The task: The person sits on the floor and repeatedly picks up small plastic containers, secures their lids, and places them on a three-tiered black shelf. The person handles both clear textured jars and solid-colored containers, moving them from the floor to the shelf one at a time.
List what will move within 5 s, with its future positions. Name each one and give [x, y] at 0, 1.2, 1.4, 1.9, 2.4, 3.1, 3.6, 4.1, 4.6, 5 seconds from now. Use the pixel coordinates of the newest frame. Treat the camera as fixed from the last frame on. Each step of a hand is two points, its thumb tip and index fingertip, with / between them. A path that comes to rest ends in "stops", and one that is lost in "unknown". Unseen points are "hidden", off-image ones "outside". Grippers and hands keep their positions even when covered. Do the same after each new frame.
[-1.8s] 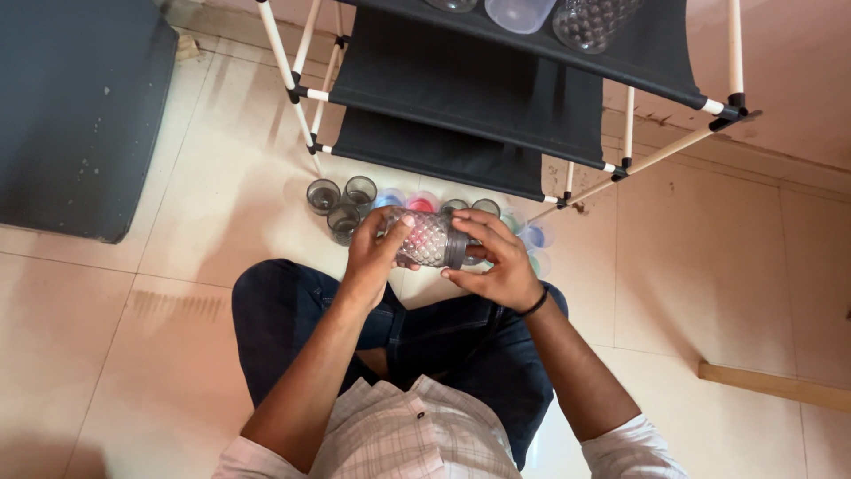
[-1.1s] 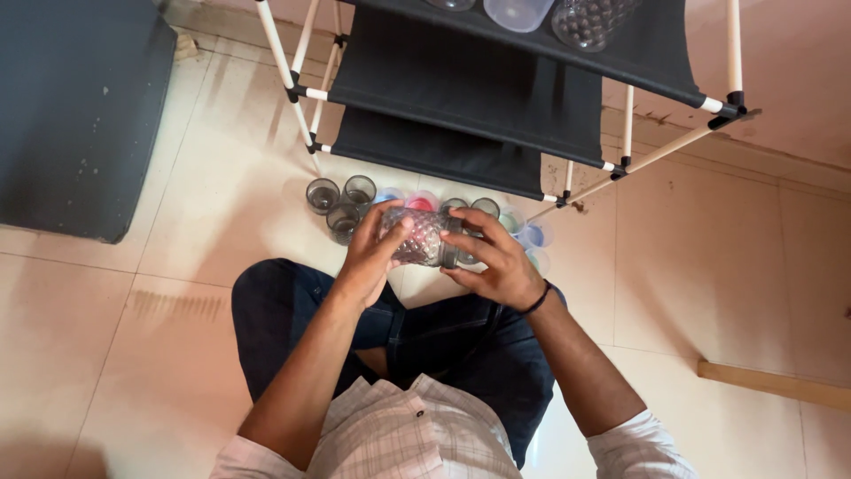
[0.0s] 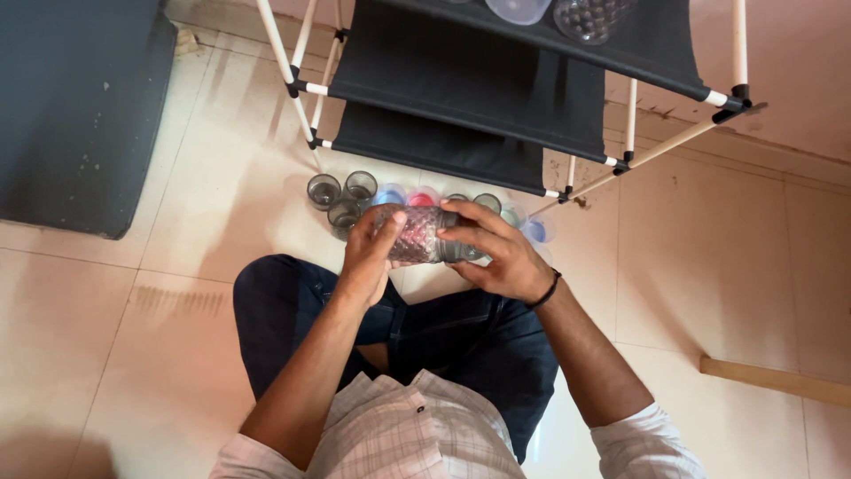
smoky textured jar with grey lid: [418, 234] [421, 228] [421, 229] [427, 227] [430, 234] [437, 230] [440, 227] [443, 218] [439, 233] [439, 224]
left hand: [399, 216]/[407, 210] [412, 224]/[402, 198] [411, 224]/[402, 199] [418, 224]/[404, 195] [413, 203]/[428, 210] [420, 189]/[433, 219] [423, 190]/[435, 212] [433, 206]/[418, 186] [421, 195]/[435, 213] [428, 209]/[420, 191]
right hand: [453, 265]/[438, 232] [458, 264]/[452, 211] [459, 262]/[451, 214] [461, 249]/[461, 187] [473, 257]/[454, 225] [474, 259]/[460, 229] [464, 263]/[467, 213] [475, 240]/[468, 189] [477, 260]/[459, 228] [468, 263]/[468, 202]

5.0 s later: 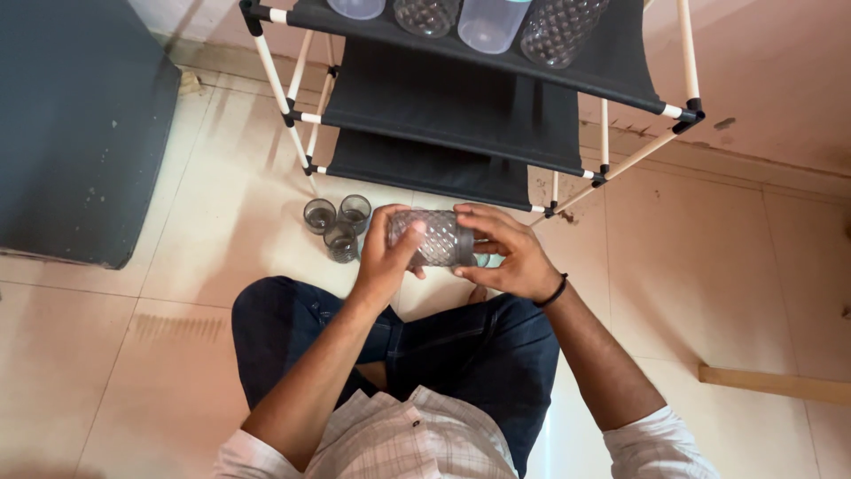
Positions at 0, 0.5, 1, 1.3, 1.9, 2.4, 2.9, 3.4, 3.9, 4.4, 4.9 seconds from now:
smoky textured jar with grey lid: [431, 238] [434, 233] [434, 236] [437, 238] [449, 251] [449, 241] [449, 247] [447, 241] [449, 238] [470, 210] [590, 100]
left hand: [420, 225]/[412, 208] [422, 230]/[413, 205] [425, 226]/[415, 206] [434, 251]/[412, 205] [430, 224]/[440, 234] [425, 216]/[434, 221] [425, 217]/[445, 238] [429, 221]/[432, 222] [440, 232]/[427, 213] [473, 248]/[444, 188] [553, 156]/[543, 81]
right hand: [460, 274]/[457, 216] [464, 270]/[460, 206] [461, 272]/[459, 209] [465, 266]/[461, 202] [471, 257]/[473, 217] [465, 254]/[476, 202] [468, 245]/[468, 210] [472, 235]/[474, 204] [478, 233]/[480, 202] [479, 237]/[508, 172] [567, 143]/[631, 85]

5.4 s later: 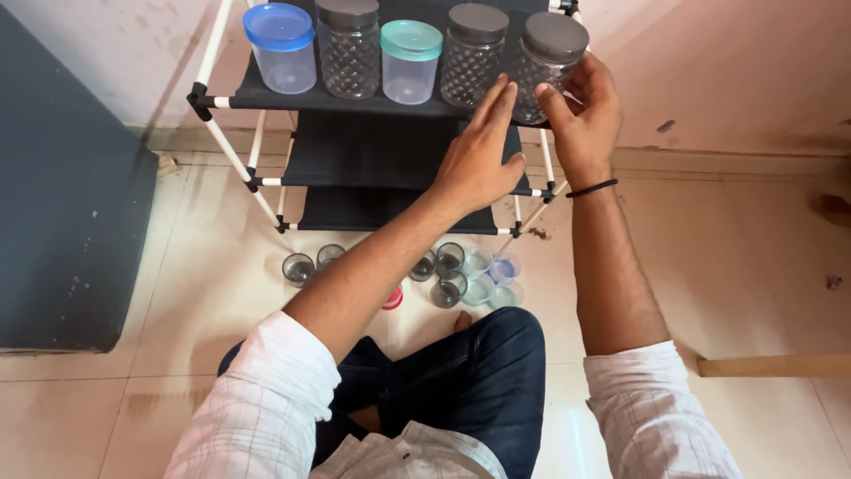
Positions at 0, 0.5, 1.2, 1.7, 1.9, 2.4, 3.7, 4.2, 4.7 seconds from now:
smoky textured jar with grey lid: [547, 69] [542, 68] [457, 148] [313, 156] [298, 149] [293, 146] [282, 154] stops
left hand: [519, 160]/[509, 80] [518, 147]/[503, 77] [458, 180]/[437, 131] [307, 181]/[303, 150] [293, 176]/[291, 139] [294, 182]/[290, 137] [299, 205]/[291, 170] [338, 260]/[335, 232] [359, 317]/[355, 297]
right hand: [543, 88]/[573, 48] [541, 88]/[571, 47] [475, 172]/[500, 126] [343, 165]/[361, 130] [330, 152]/[347, 122] [341, 161]/[339, 119] [374, 191]/[372, 154] [394, 240]/[393, 208] [392, 307]/[390, 289]

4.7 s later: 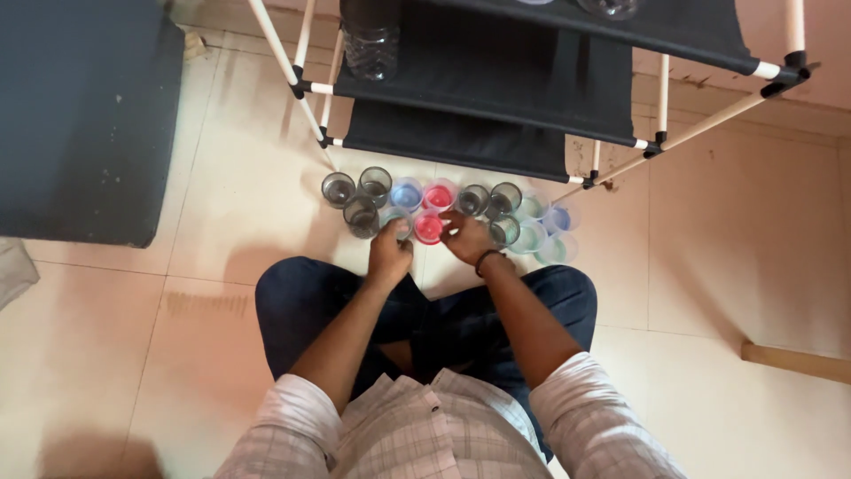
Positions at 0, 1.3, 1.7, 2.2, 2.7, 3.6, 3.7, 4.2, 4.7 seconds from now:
small clear plastic container: [428, 228] [423, 235] [406, 225] [408, 215] [413, 221] [420, 228] [426, 232] [436, 245] [460, 226]
red plastic lid: [428, 230] [428, 230] [428, 230] [438, 231] [441, 241] [483, 222] [481, 235] [476, 274] [502, 242]
left hand: [407, 240]/[405, 219] [413, 245]/[401, 236] [399, 236]/[395, 227] [385, 224]/[388, 211] [383, 227]/[390, 215] [393, 220]/[397, 203] [401, 218]/[402, 200] [434, 202]/[427, 182] [461, 199]/[440, 148]
right hand: [442, 235]/[441, 215] [448, 266]/[438, 255] [437, 270]/[433, 248] [439, 283]/[432, 268] [442, 282]/[438, 273] [500, 207]/[492, 186] [490, 207]/[478, 189] [465, 248]/[464, 183] [472, 218]/[484, 152]

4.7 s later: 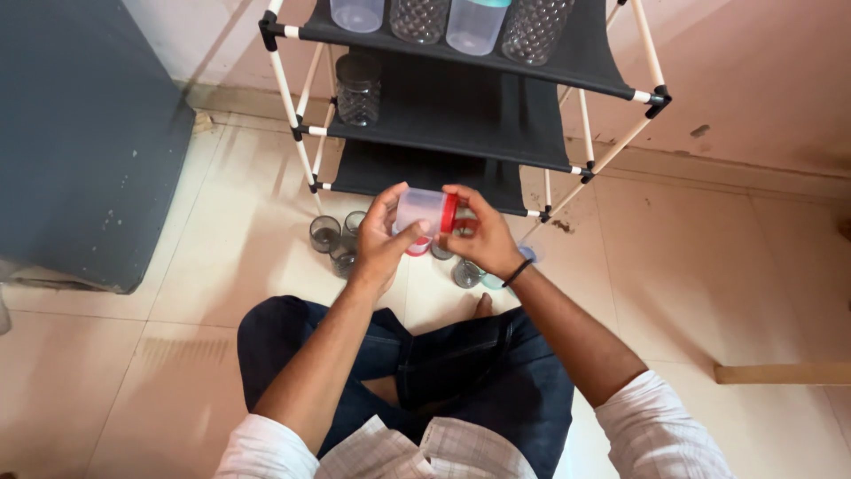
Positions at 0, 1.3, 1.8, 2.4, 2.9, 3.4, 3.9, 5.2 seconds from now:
small clear plastic container: [420, 213] [436, 196] stops
left hand: [426, 225]/[408, 186] [415, 187]/[418, 179] [424, 188]/[416, 179] [423, 197]/[413, 189] [417, 191]/[411, 190] [418, 192]/[413, 193] stops
right hand: [436, 240]/[443, 187] [442, 226]/[462, 178] [439, 228]/[464, 181] [439, 234]/[468, 187] [441, 240]/[459, 196] [448, 245]/[447, 214] [451, 242]/[446, 215] [446, 244]/[457, 207]

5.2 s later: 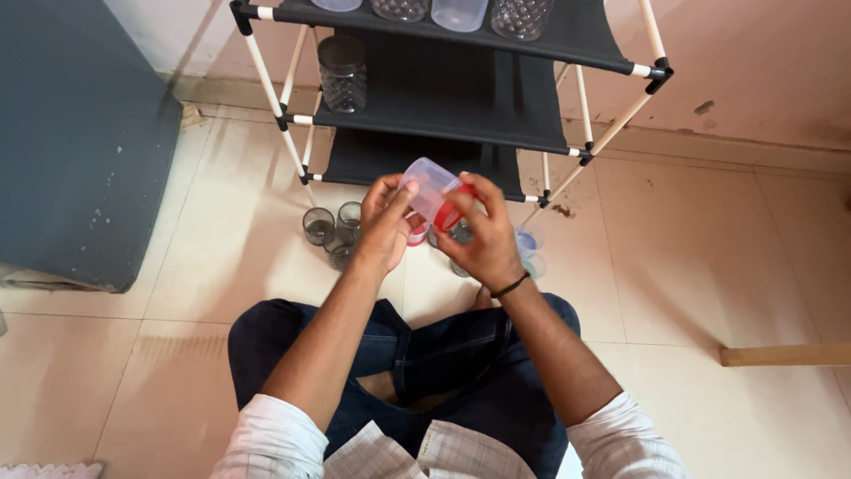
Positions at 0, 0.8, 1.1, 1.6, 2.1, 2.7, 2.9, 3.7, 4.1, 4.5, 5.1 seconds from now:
small clear plastic container: [428, 188] [426, 195] [418, 198] [415, 206] [424, 235] [430, 239] [433, 234] [526, 124] [597, 24] [594, 22] [584, 24]
red plastic lid: [452, 209] [451, 205] [441, 214] [441, 208] [448, 228] [443, 222] [444, 215] [537, 88] outside outside outside
left hand: [412, 185]/[408, 179] [413, 189]/[404, 180] [411, 191]/[415, 175] [404, 196]/[411, 180] [411, 199]/[443, 209] [416, 203]/[449, 216] [415, 204]/[452, 213] [461, 97]/[494, 101] [573, 97]/[555, 26] [587, 94]/[557, 26] [586, 91]/[553, 28]
right hand: [438, 233]/[447, 195] [435, 221]/[454, 177] [434, 241]/[429, 205] [424, 232]/[439, 179] [425, 257]/[441, 193] [429, 261]/[428, 183] [426, 244]/[430, 182] [501, 136]/[542, 80] [583, 30]/outside [589, 24]/[618, 6] [582, 34]/[625, 2]

